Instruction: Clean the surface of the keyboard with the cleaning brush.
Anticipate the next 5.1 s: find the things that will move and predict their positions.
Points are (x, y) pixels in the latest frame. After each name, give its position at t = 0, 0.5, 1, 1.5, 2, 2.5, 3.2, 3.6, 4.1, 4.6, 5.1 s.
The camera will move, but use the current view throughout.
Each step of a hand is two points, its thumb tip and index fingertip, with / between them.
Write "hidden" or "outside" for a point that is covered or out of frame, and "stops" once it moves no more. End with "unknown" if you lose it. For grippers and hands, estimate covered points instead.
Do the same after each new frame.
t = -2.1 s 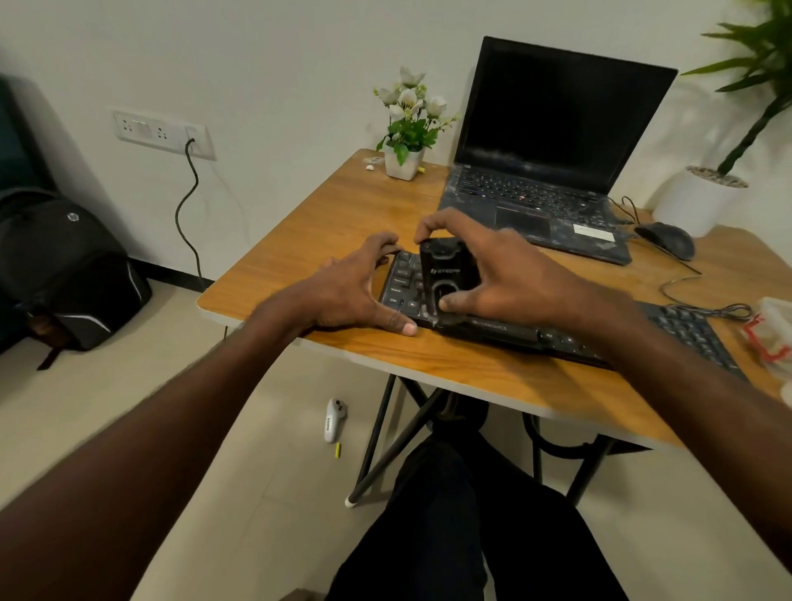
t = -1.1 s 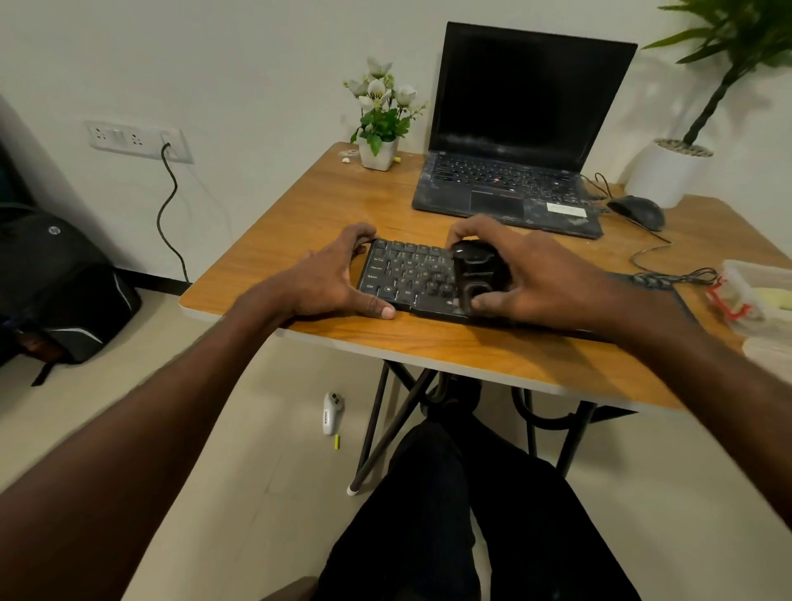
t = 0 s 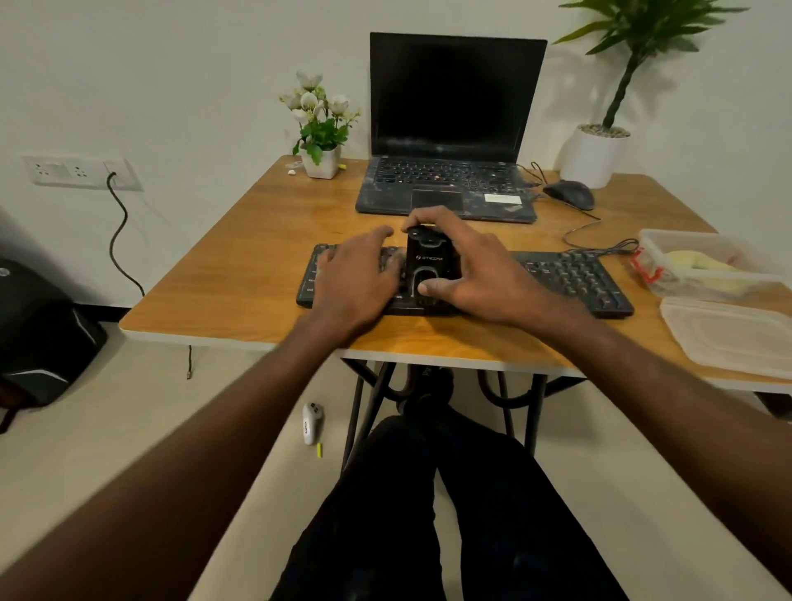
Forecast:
black cleaning brush: (428, 265) (466, 272) (457, 263) (500, 274) (527, 259) (527, 275) (547, 276) (540, 278) (569, 270) (580, 269) (617, 265)
left hand: (397, 250)/(394, 234) (390, 256)/(391, 258) (399, 258)/(389, 259) (397, 258)/(389, 259) (399, 259)/(389, 258) (467, 265)/(455, 268) (465, 265)/(449, 266) (493, 274)/(451, 262) stops
right hand: (421, 288)/(411, 221) (462, 290)/(447, 226) (452, 284)/(438, 217) (500, 296)/(480, 237) (523, 283)/(521, 211) (528, 302)/(512, 234) (551, 304)/(537, 235) (542, 306)/(533, 239) (567, 303)/(571, 227) (569, 290)/(575, 220) (602, 286)/(613, 215)

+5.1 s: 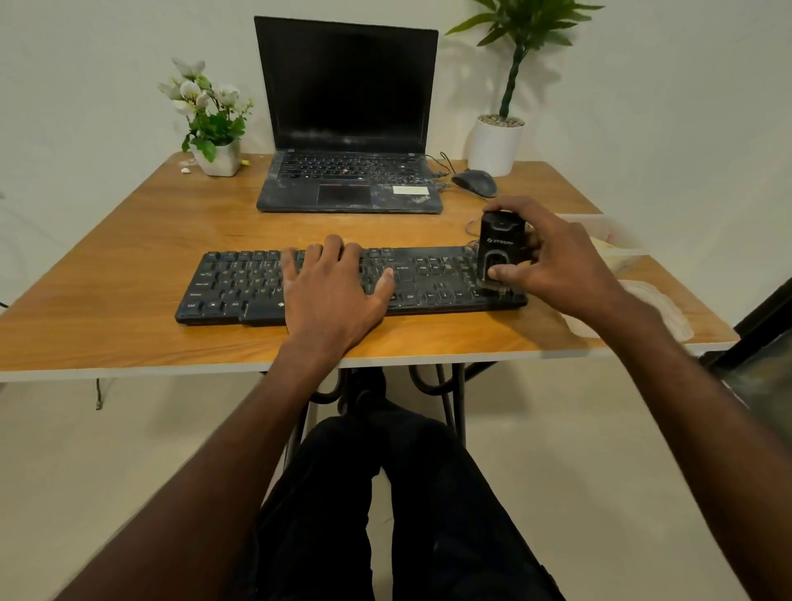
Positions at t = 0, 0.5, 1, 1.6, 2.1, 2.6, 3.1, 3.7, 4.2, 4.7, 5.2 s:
black cleaning brush: (500, 252) (482, 255) (486, 259) (501, 248) (500, 259) (474, 255) (503, 266) (511, 253) (510, 265) (522, 265) (529, 258)
left hand: (390, 267)/(356, 258) (388, 268)/(355, 258) (386, 268)/(354, 258) (386, 269)/(356, 258) (386, 270)/(355, 258) (411, 259)/(389, 257) (437, 272)/(419, 263) stops
right hand: (490, 272)/(491, 204) (462, 274)/(476, 209) (478, 284)/(474, 224) (504, 275)/(497, 209) (507, 282)/(491, 221) (478, 281)/(469, 215) (500, 285)/(479, 224) (499, 274)/(490, 208) (501, 289)/(484, 225) (514, 291)/(500, 227) (513, 275)/(514, 215)

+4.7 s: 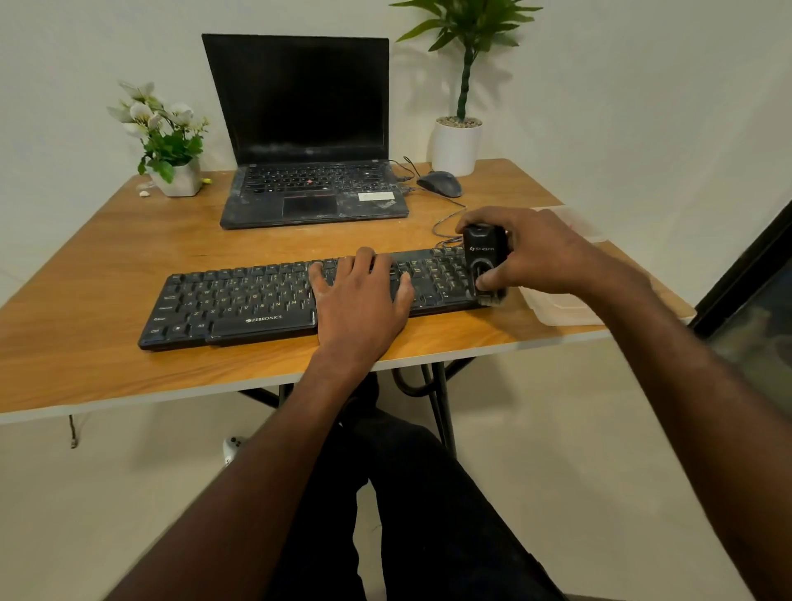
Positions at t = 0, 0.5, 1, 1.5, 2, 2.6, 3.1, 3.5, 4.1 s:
black cleaning brush: (485, 261) (491, 253) (506, 260) (490, 263) (478, 235) (316, 266) (144, 287) (177, 291) (293, 291)
left hand: (404, 276)/(386, 268) (404, 275)/(386, 268) (405, 275)/(387, 266) (404, 276)/(388, 267) (389, 273)/(376, 267) (188, 322)/(157, 257) (193, 348)/(169, 261) (190, 348)/(165, 263) (189, 350)/(173, 267)
right hand: (479, 287)/(461, 225) (477, 271)/(473, 213) (491, 276)/(502, 228) (477, 286)/(471, 228) (464, 260)/(473, 192) (305, 287)/(310, 212) (146, 308)/(110, 237) (183, 318)/(143, 244) (294, 316)/(255, 247)

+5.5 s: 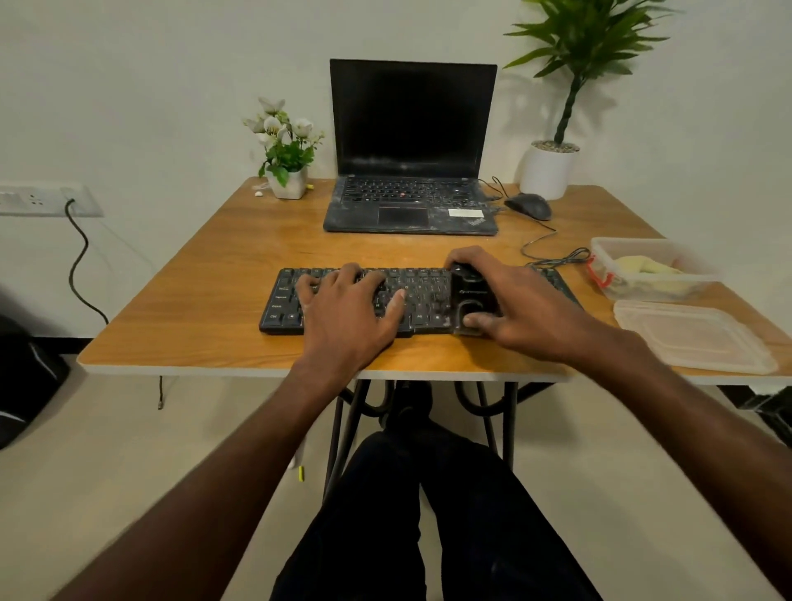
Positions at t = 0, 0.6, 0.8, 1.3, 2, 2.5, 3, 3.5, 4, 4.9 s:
black cleaning brush: (470, 299) (506, 275) (487, 280) (510, 279) (491, 287) (530, 280) (560, 284) (590, 272) (606, 276) (578, 251)
left hand: (400, 290)/(380, 279) (406, 297)/(383, 278) (407, 297)/(382, 276) (439, 321)/(438, 295) (464, 328)/(440, 299) (464, 326)/(443, 298) (465, 325)/(443, 297) (462, 326)/(441, 294) (463, 326)/(441, 296) (463, 315)/(443, 294)
right hand: (465, 318)/(449, 258) (503, 294)/(482, 236) (478, 301)/(472, 241) (499, 302)/(496, 241) (481, 309)/(478, 247) (515, 303)/(522, 244) (541, 304)/(547, 244) (570, 297)/(584, 237) (592, 302)/(606, 250) (552, 259)/(584, 227)

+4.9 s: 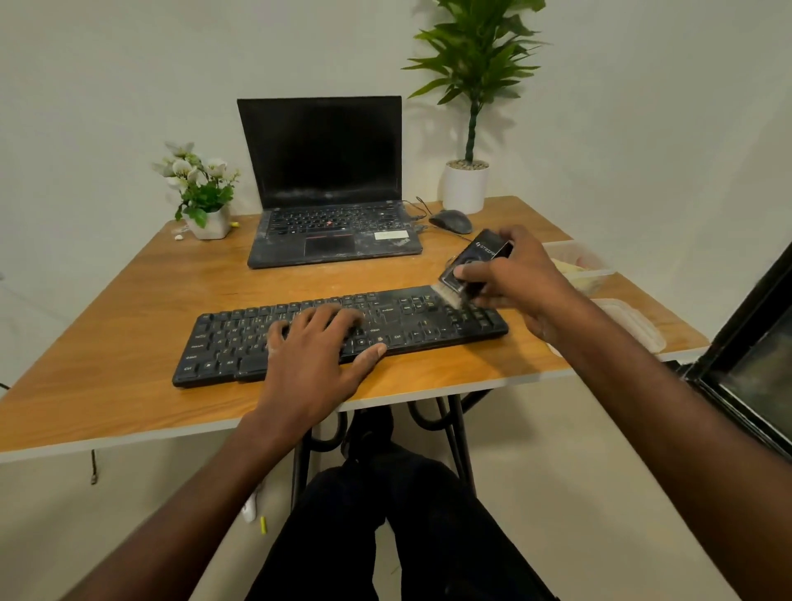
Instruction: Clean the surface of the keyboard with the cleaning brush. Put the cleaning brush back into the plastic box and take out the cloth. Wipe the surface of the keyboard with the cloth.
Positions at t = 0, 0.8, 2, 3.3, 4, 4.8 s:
black cleaning brush: (471, 266) (480, 261) (612, 319) (610, 321) (610, 321) hidden
yellow cloth: (568, 269) (568, 269) (568, 269) (543, 236) (395, 371) (213, 304)
left hand: (382, 339)/(364, 320) (427, 305)/(414, 288) (540, 321)/(530, 289) (500, 278)/(496, 259) (329, 336)/(333, 322) (235, 380)/(202, 283)
right hand: (457, 274)/(483, 241) (480, 247)/(475, 252) (613, 306)/(636, 317) (546, 210)/(548, 196) (382, 340)/(377, 337) (215, 298)/(195, 289)

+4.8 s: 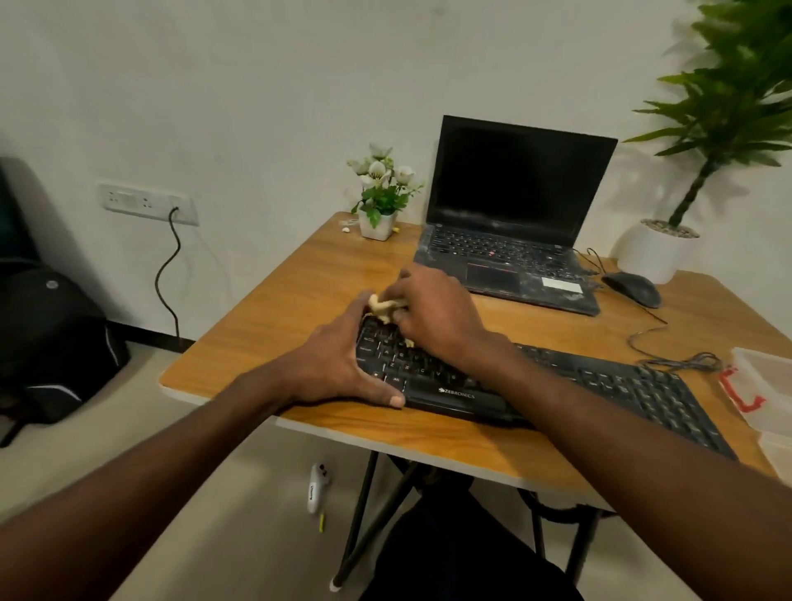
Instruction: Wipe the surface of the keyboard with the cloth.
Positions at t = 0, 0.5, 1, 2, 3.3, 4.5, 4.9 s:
yellow cloth: (389, 312) (374, 316) (400, 326) (387, 327) (420, 322) (421, 337) (424, 330)
left hand: (404, 405)/(387, 290) (402, 400)/(383, 292) (404, 403)/(381, 293) (404, 402)/(384, 298) (406, 401)/(383, 318) stops
right hand: (395, 308)/(378, 293) (384, 319)/(365, 305) (398, 315)/(377, 300) (414, 339)/(374, 318) (434, 320)/(408, 301) (448, 338)/(416, 333) (451, 340)/(413, 328)

